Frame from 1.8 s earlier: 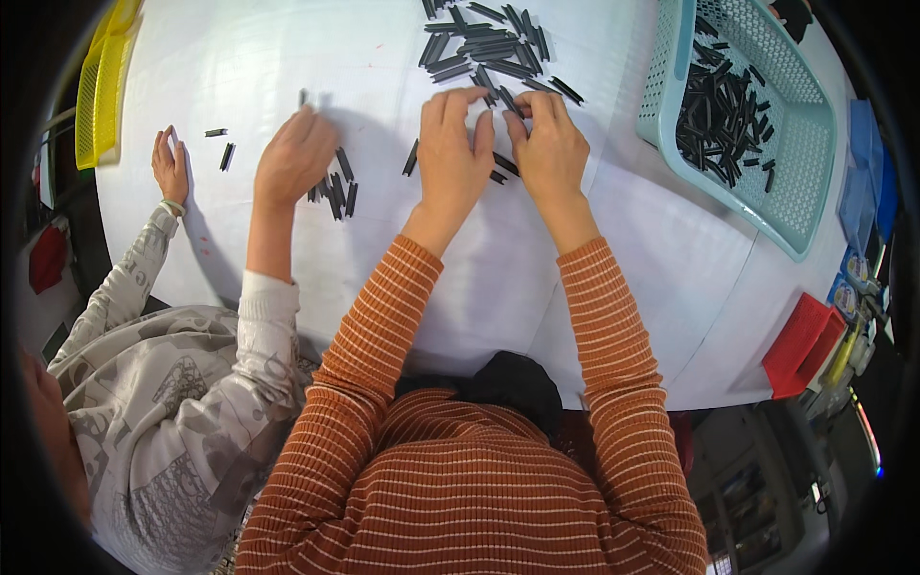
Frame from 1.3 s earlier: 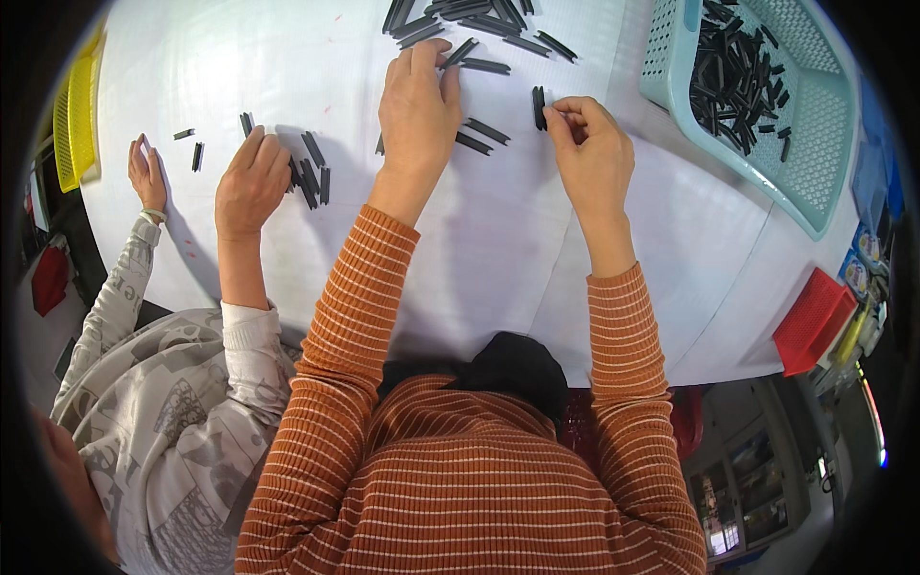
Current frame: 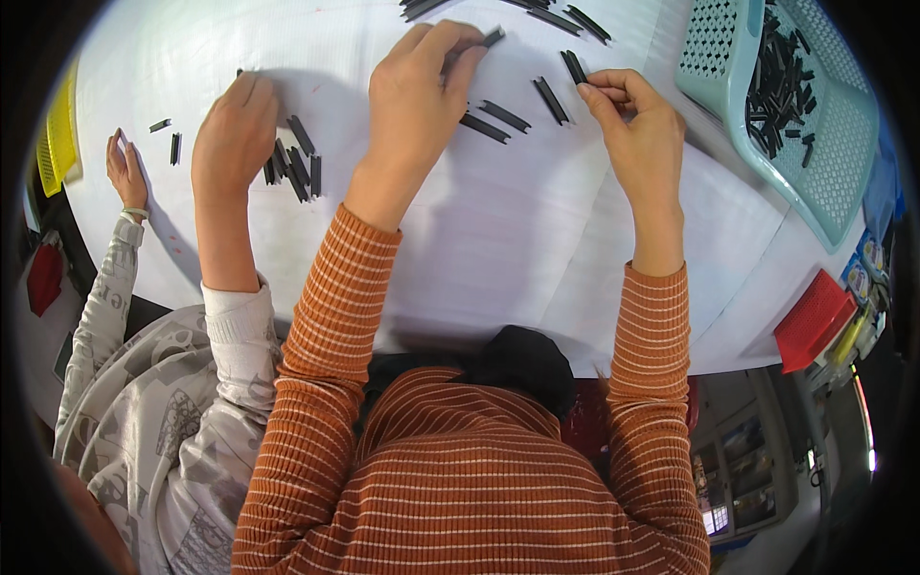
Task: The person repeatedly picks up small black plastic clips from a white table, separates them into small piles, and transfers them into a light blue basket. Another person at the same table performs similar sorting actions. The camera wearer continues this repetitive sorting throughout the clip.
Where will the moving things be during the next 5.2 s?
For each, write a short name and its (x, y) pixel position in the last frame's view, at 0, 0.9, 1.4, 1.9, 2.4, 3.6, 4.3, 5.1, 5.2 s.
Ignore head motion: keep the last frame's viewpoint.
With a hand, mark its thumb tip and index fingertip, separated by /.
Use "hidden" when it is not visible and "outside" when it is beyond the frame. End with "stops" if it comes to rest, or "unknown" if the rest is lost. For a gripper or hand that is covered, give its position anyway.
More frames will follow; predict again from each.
black plastic clip: (489, 40) (509, 94) (505, 68) (505, 68) (505, 68) hidden hidden hidden hidden
black plastic clip: (553, 22) (553, 22) (550, 19) (546, 28) (533, 64) hidden hidden hidden hidden
bunch of black plastic clips: hidden hidden hidden hidden hidden (465, 89) (569, 129) hidden hidden
black plastic clip: (382, 118) (382, 118) (382, 118) (382, 118) (382, 118) (382, 118) (546, 120) (513, 174) (528, 165)
left hand: (474, 51)/(475, 36) (488, 89)/(488, 78) (369, 152)/(379, 131) (394, 190)/(408, 169) (391, 185)/(407, 169) (394, 175)/(395, 149) (546, 124)/(533, 101) (499, 165)/(506, 149) (514, 152)/(517, 138)
right hand: (583, 89)/(592, 87) (525, 99)/(523, 83) (558, 45)/(567, 32) (560, 48)/(566, 35) (590, 43)/(596, 31) (425, 130)/(436, 71) (564, 117)/(577, 95) (708, 129)/(731, 108) (661, 152)/(686, 134)

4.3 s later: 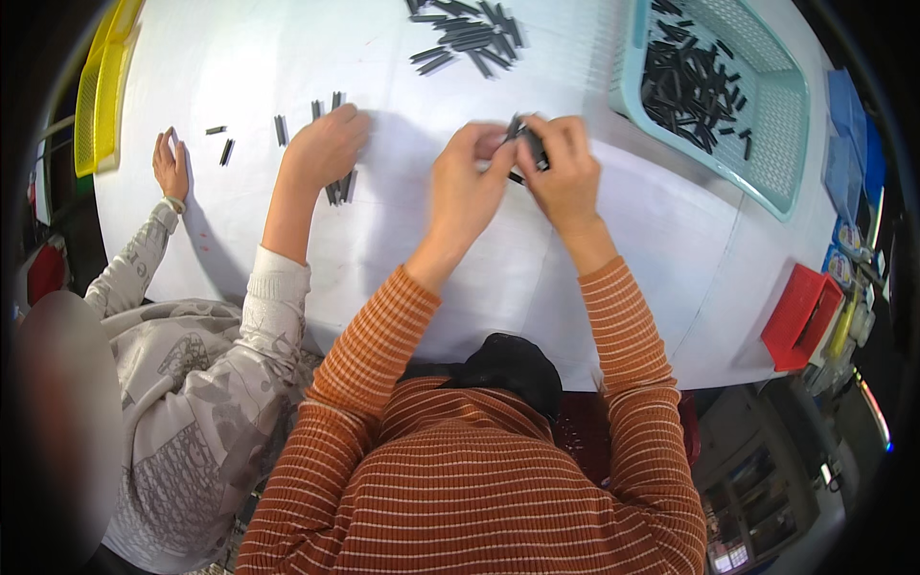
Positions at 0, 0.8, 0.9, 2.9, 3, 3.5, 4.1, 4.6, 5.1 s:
black plastic clip: (510, 131) (494, 184) (503, 167) hidden hidden hidden hidden hidden hidden
black plastic clip: hidden hidden hidden (496, 127) (496, 127) (511, 134) (526, 140) stops
black plastic clip: hidden hidden hidden (417, 111) (417, 111) (417, 111) (420, 150) (431, 178) (442, 182)
left hand: (514, 141)/(506, 128) (485, 186)/(490, 172) (495, 168)/(496, 157) (401, 174)/(409, 160) (393, 178)/(401, 165) (403, 134)/(407, 118) (420, 161)/(414, 150) (439, 192)/(425, 180) (454, 198)/(440, 188)
right hand: (527, 137)/(533, 118) (627, 126)/(639, 104) (597, 149)/(608, 129) (529, 139)/(528, 132) (512, 137)/(515, 132) (514, 144)/(518, 137) (467, 164)/(472, 153) (452, 173)/(451, 163) (448, 173)/(454, 170)

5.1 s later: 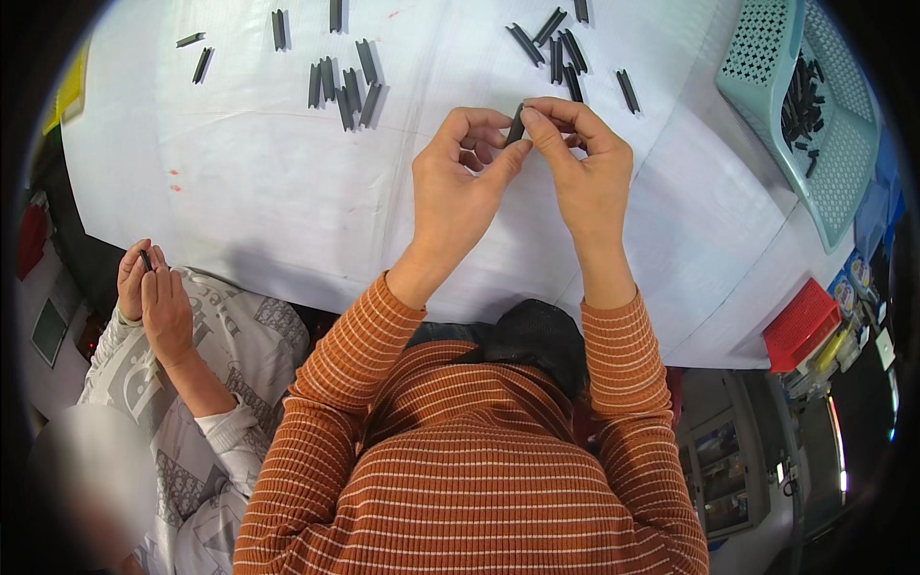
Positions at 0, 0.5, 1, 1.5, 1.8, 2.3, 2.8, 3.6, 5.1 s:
black plastic clip: (517, 125) (525, 131) (525, 153) (504, 147) (501, 146) (501, 146) (501, 146) (502, 144) hidden
black plastic clip: (526, 45) (526, 45) (526, 45) (526, 45) (519, 58) (503, 128) (524, 183) hidden (576, 161)
left hand: (523, 146)/(504, 129) (530, 152)/(511, 146) (533, 166)/(512, 162) (498, 159)/(493, 143) (501, 157)/(496, 128) (490, 129)/(500, 99) (483, 193)/(479, 172) (499, 160)/(494, 137) outside
right hand: (527, 115)/(529, 110) (547, 99)/(532, 114) (532, 127)/(522, 130) (547, 88)/(552, 80) (523, 79)/(540, 70) (523, 140)/(515, 149) (524, 198)/(538, 189) (557, 138)/(566, 125) unknown

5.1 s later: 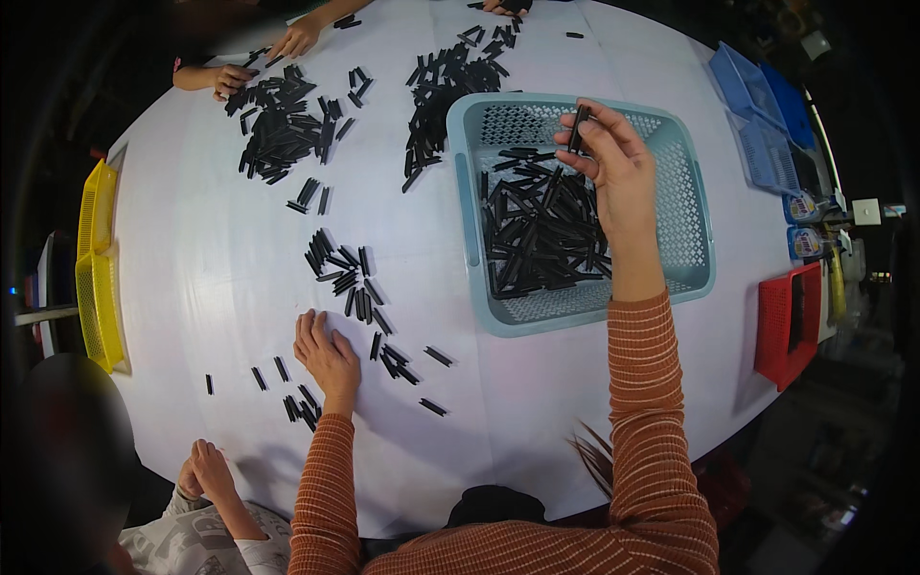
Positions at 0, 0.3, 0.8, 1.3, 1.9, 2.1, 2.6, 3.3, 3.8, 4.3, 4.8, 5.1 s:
black plastic clip: (578, 129) (592, 44) (599, 44) (607, 51) (612, 48) (606, 50) hidden hidden hidden hidden hidden hidden
black plastic clip: (375, 346) (375, 346) (375, 346) (375, 346) (375, 346) (375, 346) (375, 346) (375, 346) (364, 347) (357, 349) (365, 365) (366, 364)
black plastic clip: (413, 368) (413, 368) (413, 368) (413, 368) (413, 368) (413, 368) (413, 368) (413, 368) (413, 368) (413, 368) (415, 367) (397, 391)
right hand: (587, 119)/(575, 102) (599, 35)/(591, 28) (602, 34)/(599, 34) (607, 38)/(602, 41) (609, 42)/(614, 45) (605, 41)/(613, 47) (609, 24)/(635, 17) (422, 349)/(415, 341) (408, 351)/(410, 344) (427, 336)/(429, 333) (421, 374)/(423, 362) (407, 401)/(410, 388)

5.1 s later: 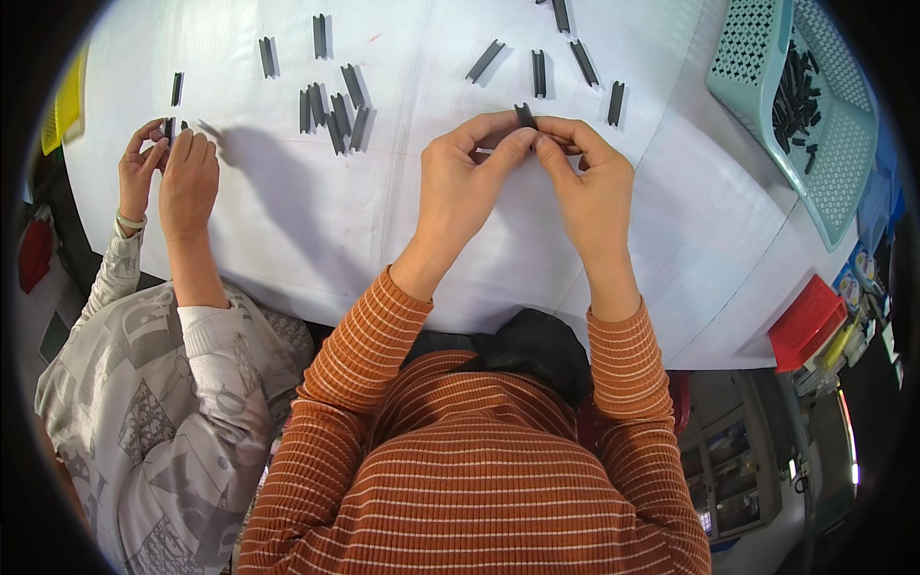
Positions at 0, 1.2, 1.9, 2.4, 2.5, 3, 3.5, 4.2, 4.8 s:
black plastic clip: (484, 60) (484, 60) (478, 71) (474, 69) (475, 70) (472, 76) (472, 75) (472, 76) (489, 72)
black plastic clip: (525, 118) (492, 111) stops
black plastic clip: (539, 73) (560, 85) (558, 93) stops
left hand: (520, 133)/(517, 119) (459, 125)/(463, 103) (475, 78)/(470, 55) (477, 74)/(466, 63) (478, 75)/(467, 64) (472, 84)/(460, 72) (471, 85)/(461, 71) (473, 85)/(463, 72) (487, 80)/(485, 65)
right hand: (533, 139)/(539, 124) (572, 95)/(578, 91) (574, 81)/(585, 61) (561, 72)/(573, 57) (561, 75)/(571, 59) (554, 83)/(569, 68) (562, 83)/(571, 68) stops

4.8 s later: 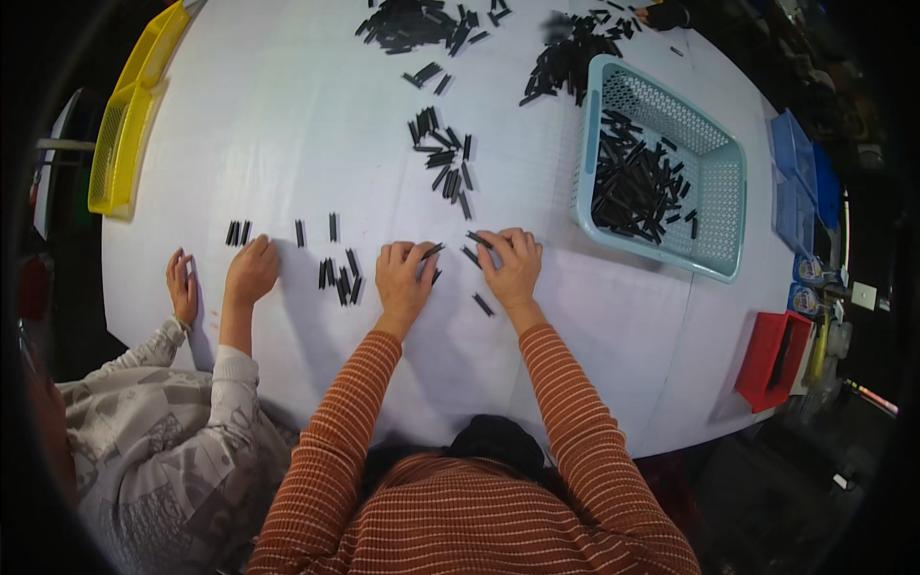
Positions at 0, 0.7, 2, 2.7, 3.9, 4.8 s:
black plastic clip: (431, 252) (447, 299) stops
black plastic clip: (480, 240) (467, 280) stops
black plastic clip: (464, 206) (472, 223) (475, 241) stops
black plastic clip: hidden (438, 182) (449, 187) (439, 204) (434, 212) (434, 212)
black plastic clip: hidden hidden (484, 203) (491, 220) stops
left hand: (433, 257)/(430, 247) (436, 192)/(434, 180) (452, 203)/(450, 189) (425, 209)/(429, 201) (401, 219)/(402, 208) (402, 215)/(416, 200)
right hand: (482, 247)/(483, 236) (475, 237)/(478, 226) (492, 218)/(498, 212) (480, 219)/(486, 214) (500, 210)/(500, 203) (506, 204)/(484, 189)

